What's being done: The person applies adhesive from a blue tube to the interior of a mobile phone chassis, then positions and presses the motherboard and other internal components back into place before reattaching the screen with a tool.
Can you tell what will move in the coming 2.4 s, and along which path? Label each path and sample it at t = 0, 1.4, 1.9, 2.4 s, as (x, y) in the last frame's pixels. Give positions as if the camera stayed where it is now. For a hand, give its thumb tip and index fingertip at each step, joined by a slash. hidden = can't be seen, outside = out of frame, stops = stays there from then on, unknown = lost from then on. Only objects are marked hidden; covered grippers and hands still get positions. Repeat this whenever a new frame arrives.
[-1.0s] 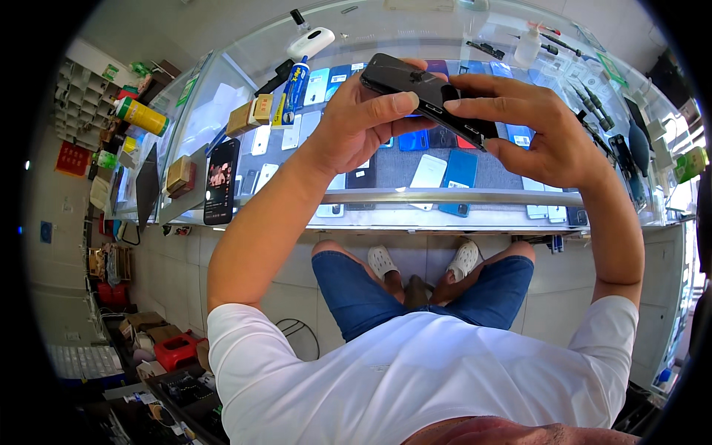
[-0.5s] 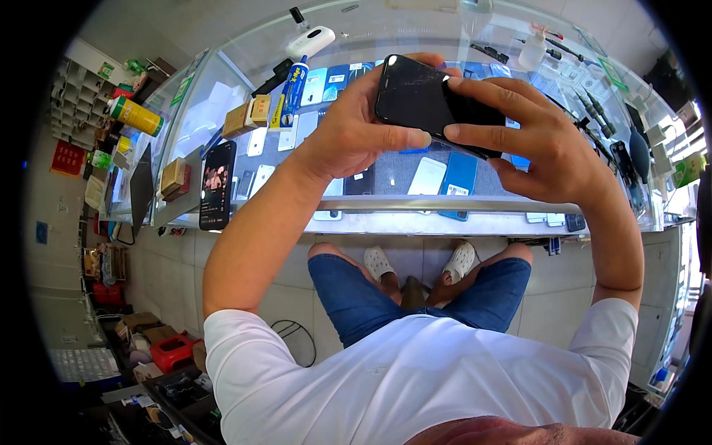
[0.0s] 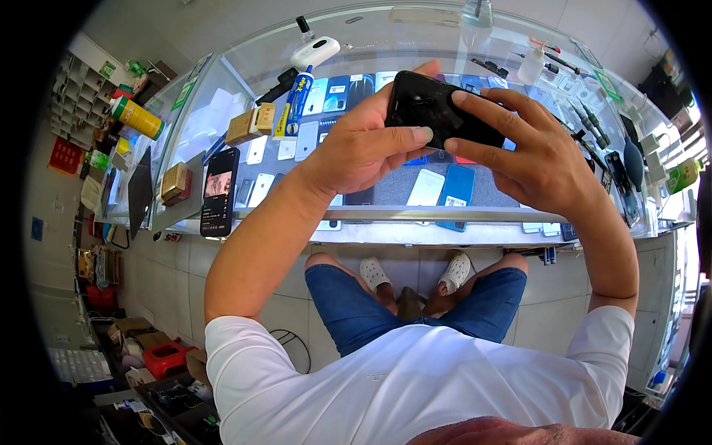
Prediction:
left hand: (424, 133)/(436, 72) (415, 113)/(440, 74) (416, 123)/(425, 91) (413, 124)/(425, 97)
right hand: (502, 162)/(460, 147) (493, 134)/(492, 102) (494, 127)/(495, 104) (495, 130)/(497, 114)

